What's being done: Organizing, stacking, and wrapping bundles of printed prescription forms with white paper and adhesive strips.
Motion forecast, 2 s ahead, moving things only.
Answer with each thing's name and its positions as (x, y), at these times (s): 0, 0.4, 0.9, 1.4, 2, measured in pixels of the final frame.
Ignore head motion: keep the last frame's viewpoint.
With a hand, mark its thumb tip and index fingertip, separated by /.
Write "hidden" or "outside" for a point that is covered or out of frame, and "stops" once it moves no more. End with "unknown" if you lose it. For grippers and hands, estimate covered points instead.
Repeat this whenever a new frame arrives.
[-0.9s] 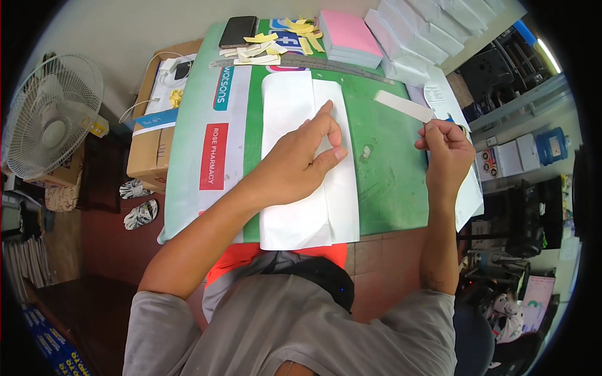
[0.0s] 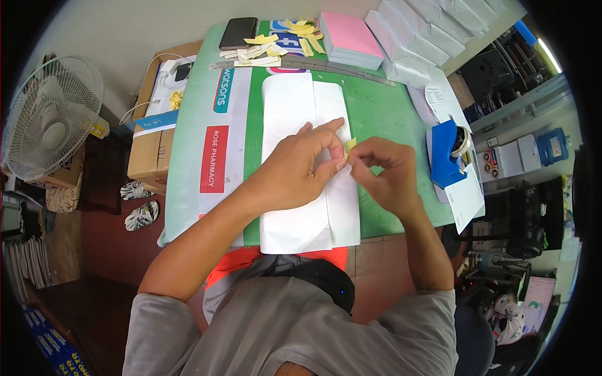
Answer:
white adhesive tape strip: (348, 152) (363, 156) (349, 158) (353, 142) (380, 101)
yellow tape backing strip: (351, 145) (361, 48) (314, 40) hidden hidden
left hand: (335, 163)/(330, 162) (333, 166)/(329, 161) (337, 173)/(334, 165) (336, 165)/(335, 157) (339, 185)/(345, 138)
right hand: (351, 158)/(351, 155) (376, 41)/(378, 43) (322, 37)/(320, 35) (357, 118)/(385, 147) (371, 121)/(374, 126)

